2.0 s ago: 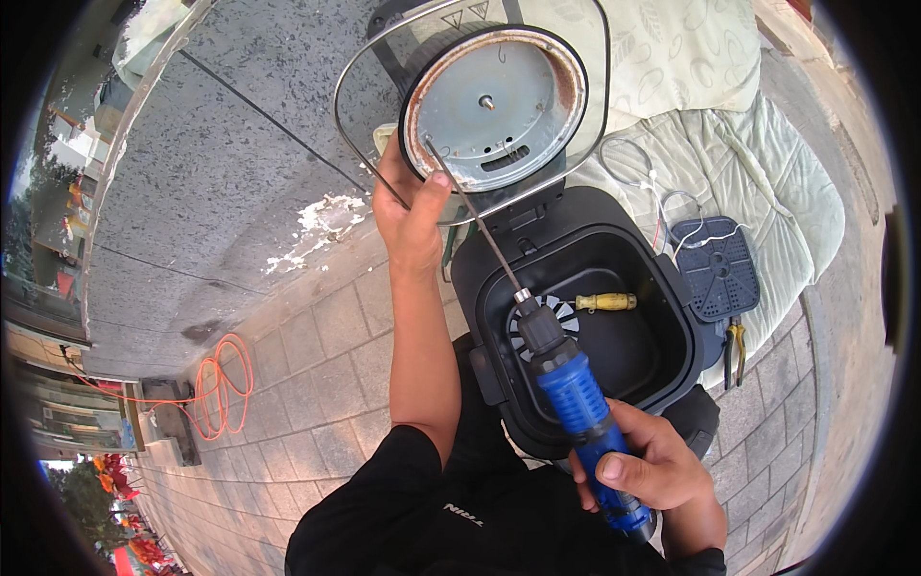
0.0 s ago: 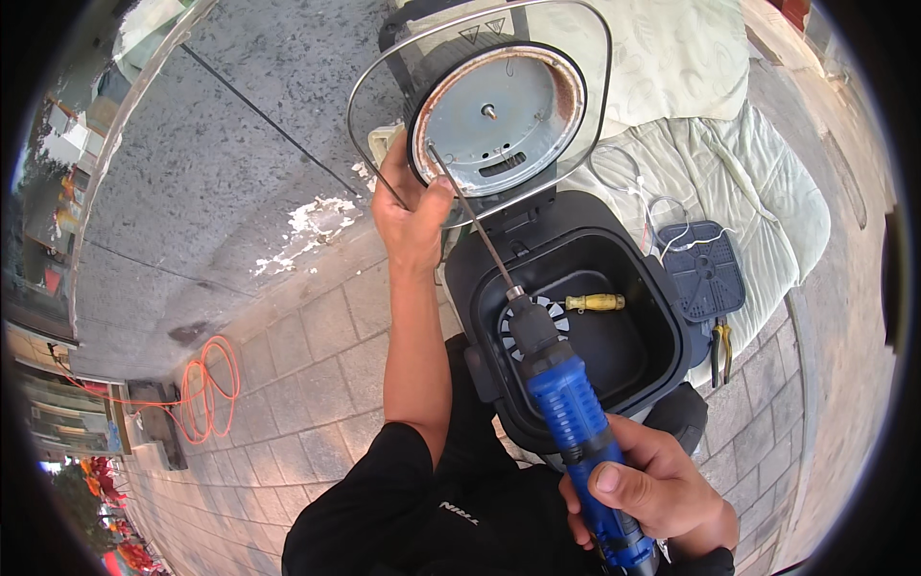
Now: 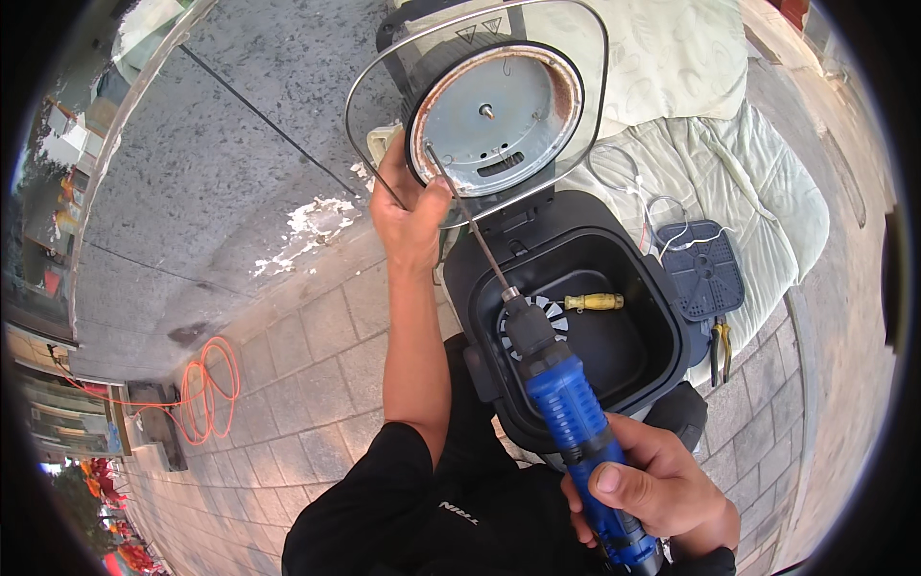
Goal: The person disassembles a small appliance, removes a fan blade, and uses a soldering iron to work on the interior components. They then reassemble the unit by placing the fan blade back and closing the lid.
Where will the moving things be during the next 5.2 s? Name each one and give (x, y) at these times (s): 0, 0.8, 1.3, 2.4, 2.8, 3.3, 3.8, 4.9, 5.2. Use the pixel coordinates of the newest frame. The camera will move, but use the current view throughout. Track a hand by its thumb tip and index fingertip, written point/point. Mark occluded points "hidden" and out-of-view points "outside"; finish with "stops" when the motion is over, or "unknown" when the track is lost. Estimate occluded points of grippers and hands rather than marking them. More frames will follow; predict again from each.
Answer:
blue electric screwdriver: (567, 403) (602, 415) (641, 449) (670, 482) (686, 470) (650, 414) (623, 363) (615, 352) (608, 354)
small metal screw: (429, 145) (459, 151) (526, 184) (528, 198) hidden hidden hidden hidden hidden
left hand: (443, 180)/(413, 132) (443, 176)/(413, 128) (404, 190)/(363, 173) (560, 208)/(558, 238) (576, 265)/(559, 254) (430, 209)/(373, 190) (461, 170)/(409, 135) (456, 171)/(414, 136) unknown
right hand: (603, 472)/(561, 438) (630, 500)/(596, 444) (651, 526)/(629, 462) (682, 545)/(661, 489) (691, 532)/(677, 475) (669, 483)/(644, 428) (638, 425)/(622, 381) (629, 413)/(615, 371) (608, 421)/(614, 370)

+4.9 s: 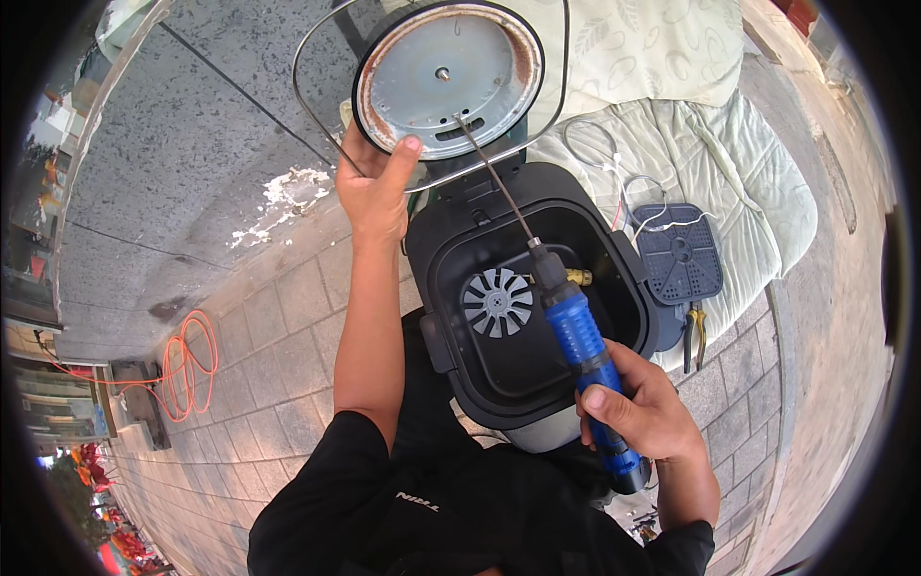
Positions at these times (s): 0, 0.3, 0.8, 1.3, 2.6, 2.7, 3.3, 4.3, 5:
blue electric screwdriver: (574, 330) (567, 331) (570, 336) hidden (561, 343) (564, 340) (590, 372) (621, 411) (640, 328)
small metal screw: (456, 117) (456, 117) (456, 117) hidden (457, 124) (460, 124) (487, 136) hidden hidden
right hand: (585, 395)/(576, 350) (564, 402)/(575, 349) (569, 406)/(575, 354) unknown

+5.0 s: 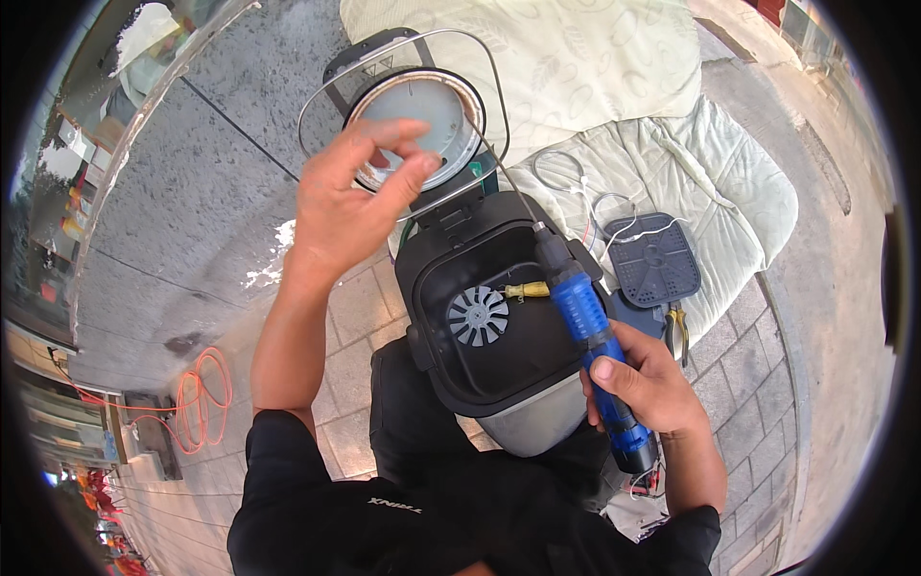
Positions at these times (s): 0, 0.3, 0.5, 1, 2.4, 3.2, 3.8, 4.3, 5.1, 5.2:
blue electric screwdriver: (581, 310) (577, 267) (577, 262) (582, 265) (581, 265) (603, 370) (589, 340) (588, 360) (598, 359) (595, 359)
small metal screw: hidden hidden hidden hidden (467, 113) (462, 174) (477, 156) hidden hidden hidden
left hand: (430, 166)/(423, 133) (428, 46)/outside (421, 81)/(419, 26) (433, 77)/(429, 43) (433, 78)/(425, 43) (433, 73)/(430, 38) (458, 148)/(467, 134) (407, 165)/(409, 164) stops
right hand: (595, 363)/(579, 344) (594, 315)/(594, 328) (597, 310)/(593, 319) (601, 312)/(591, 312) (617, 301)/(598, 325) (629, 426)/(602, 391) (612, 393)/(586, 366) (613, 420)/(578, 386) (622, 416)/(586, 375) (620, 416)/(583, 378)

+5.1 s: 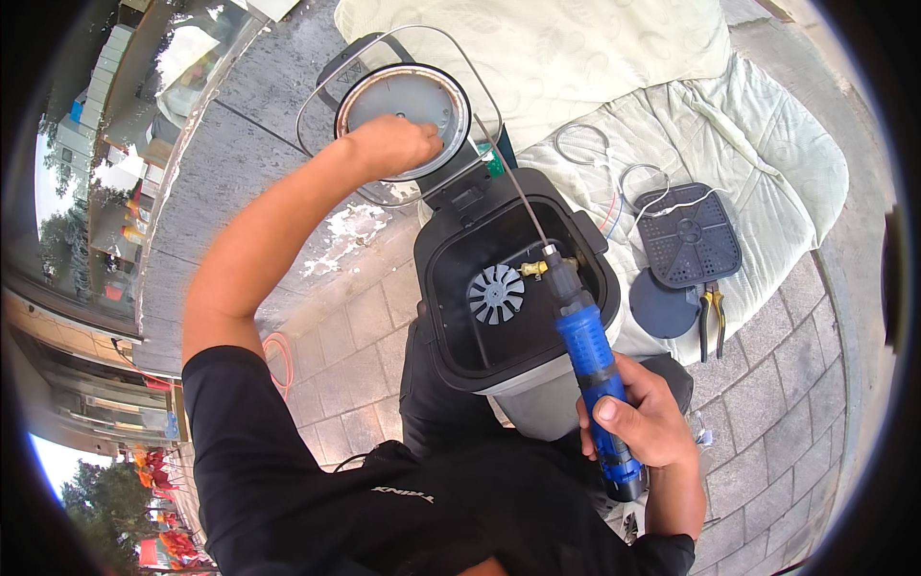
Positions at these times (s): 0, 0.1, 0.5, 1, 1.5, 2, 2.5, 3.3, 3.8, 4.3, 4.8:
blue electric screwdriver: (586, 341) (582, 342) (589, 348) (589, 344) (595, 348) (597, 345) (605, 341) (610, 338) (616, 338) (616, 349) (581, 347)
left hand: (415, 153)/(419, 150) (411, 156)/(416, 153) (412, 156)/(409, 152) (409, 160)/(413, 153) (410, 157)/(409, 153) (408, 158)/(408, 150) (409, 156)/(408, 153) (409, 156)/(410, 153) (411, 156)/(405, 151) (491, 317)/(485, 306) (343, 193)/(325, 175)
right hand: (597, 408)/(581, 359) (595, 408)/(577, 362) (604, 412)/(580, 362) (611, 411)/(580, 357) (614, 410)/(582, 361) (611, 407)/(584, 361) (616, 396)/(591, 359) (619, 394)/(596, 358) (625, 395)/(601, 360) (621, 405)/(606, 370) (581, 417)/(582, 363)

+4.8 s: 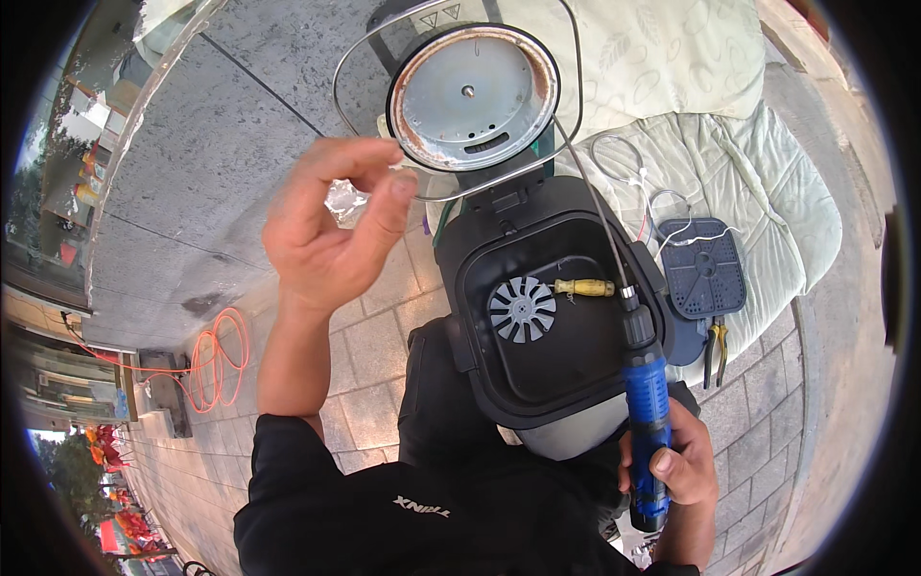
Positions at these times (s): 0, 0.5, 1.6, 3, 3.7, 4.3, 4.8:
blue electric screwdriver: (646, 389) (614, 317) (596, 301) (604, 286) stops
left hand: (409, 181)/(388, 150) (416, 45)/outside (405, 40)/outside (426, 53)/outside (425, 54)/outside stops
right hand: (657, 462)/(634, 400) (654, 398)/(607, 342) (638, 387)/(622, 306) (648, 352)/(592, 306) (648, 356)/(592, 311) (646, 359)/(591, 310) (658, 363)/(590, 324)

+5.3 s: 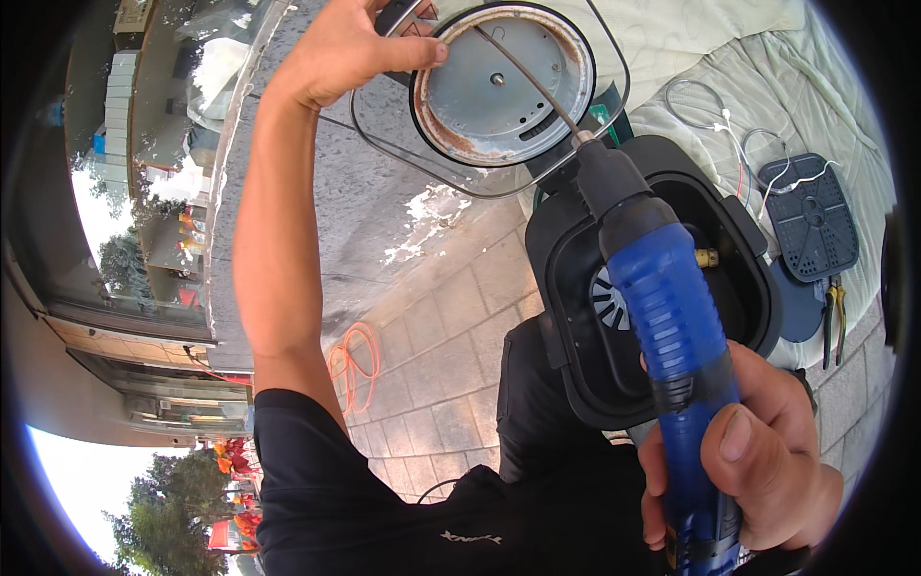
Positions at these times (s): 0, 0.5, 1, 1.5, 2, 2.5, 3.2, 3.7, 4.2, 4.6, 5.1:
blue electric screwdriver: (668, 298) (655, 293) (646, 276) (657, 279) (681, 368) (803, 455) (781, 249) (810, 213) (875, 197) (867, 215) (860, 204)
small metal screw: (476, 27) (473, 31) (471, 30) (474, 34) (528, 100) hidden hidden hidden hidden hidden hidden
left hand: (447, 61)/outside (442, 60)/outside (491, 78)/(508, 87) (467, 44)/(505, 47) (505, 92)/(526, 100) (637, 308)/(622, 305) (641, 361)/(633, 344) (639, 361)/(632, 352) (637, 366)/(630, 359) (650, 332)/(661, 300) (438, 170)/(391, 170)
right hand: (746, 413)/(652, 366) (686, 402)/(652, 349) (664, 379)/(651, 345) (673, 386)/(662, 359) (678, 473)/(674, 399) (768, 554)/(784, 462) (769, 285)/(796, 254) (798, 255)/(820, 240) unknown

